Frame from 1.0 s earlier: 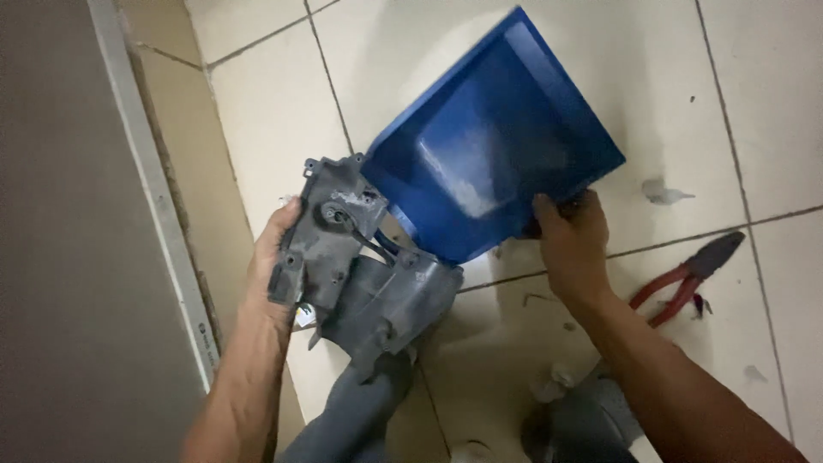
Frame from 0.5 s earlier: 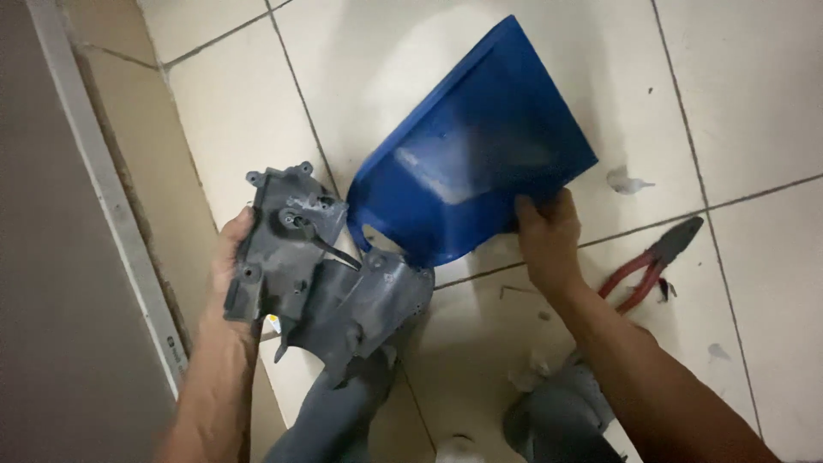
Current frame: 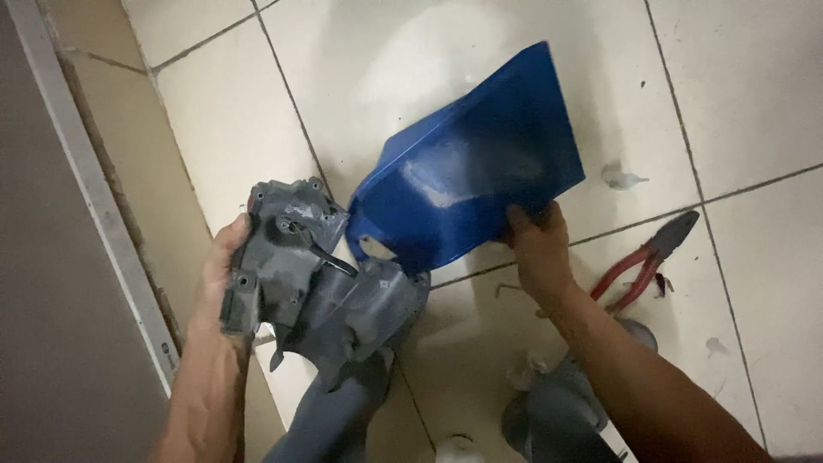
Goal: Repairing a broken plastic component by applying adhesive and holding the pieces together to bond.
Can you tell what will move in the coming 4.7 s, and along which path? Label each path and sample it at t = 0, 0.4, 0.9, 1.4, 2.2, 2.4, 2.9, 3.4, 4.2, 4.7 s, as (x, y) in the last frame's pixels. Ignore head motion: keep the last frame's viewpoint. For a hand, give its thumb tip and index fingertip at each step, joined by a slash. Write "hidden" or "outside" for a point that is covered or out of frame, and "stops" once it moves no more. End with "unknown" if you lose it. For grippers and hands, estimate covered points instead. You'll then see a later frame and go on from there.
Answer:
blue plastic dustpan: (468, 167) (455, 157) (438, 166) stops
gray plastic housing with red lens: (318, 283) (317, 282) (320, 282) (343, 269) (349, 268) (362, 269) (385, 269) (393, 268) (363, 273) (331, 277)
left hand: (240, 223)/(276, 206) (238, 222)/(276, 208) (237, 236)/(264, 218) (265, 218)/(292, 196) (275, 221)/(301, 197) (276, 234)/(301, 210) (305, 208)/(338, 191) (317, 204)/(348, 194) (294, 208)/(318, 199) (253, 224)/(292, 211)
right hand: (501, 194)/(512, 180) (483, 190)/(508, 207) (443, 207)/(433, 197) (417, 208)/(415, 198) (432, 219)/(435, 218) (437, 220)/(443, 215) (387, 185)/(387, 192) (389, 184)/(383, 191) (457, 208)/(457, 194) (432, 222)/(413, 180)

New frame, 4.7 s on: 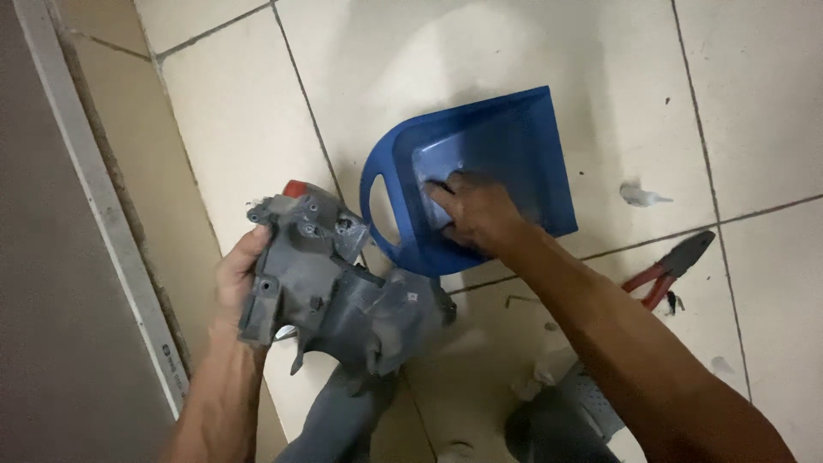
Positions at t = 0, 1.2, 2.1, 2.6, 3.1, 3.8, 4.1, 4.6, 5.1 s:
blue plastic dustpan: (469, 180) (469, 180) (469, 180) (469, 180) (469, 180) (484, 161) (482, 159) (463, 181) (463, 181)
gray plastic housing with red lens: (339, 283) (366, 274) (352, 285) (354, 288) (359, 287) (340, 289) stops
left hand: (263, 226)/(301, 213) (294, 226)/(325, 213) (275, 233)/(307, 224) (286, 231)/(316, 216) (293, 237)/(320, 221) (263, 238)/(298, 221) (259, 244)/(292, 229) (261, 243)/(294, 225) (271, 240)/(297, 226)
right hand: (443, 230)/(426, 187) (435, 231)/(438, 222) (433, 220)/(435, 213) (452, 221)/(446, 214) (488, 224)/(492, 251) (501, 210)/(515, 192) (492, 204)/(507, 194) (463, 255)/(474, 264) (429, 244)/(416, 218)

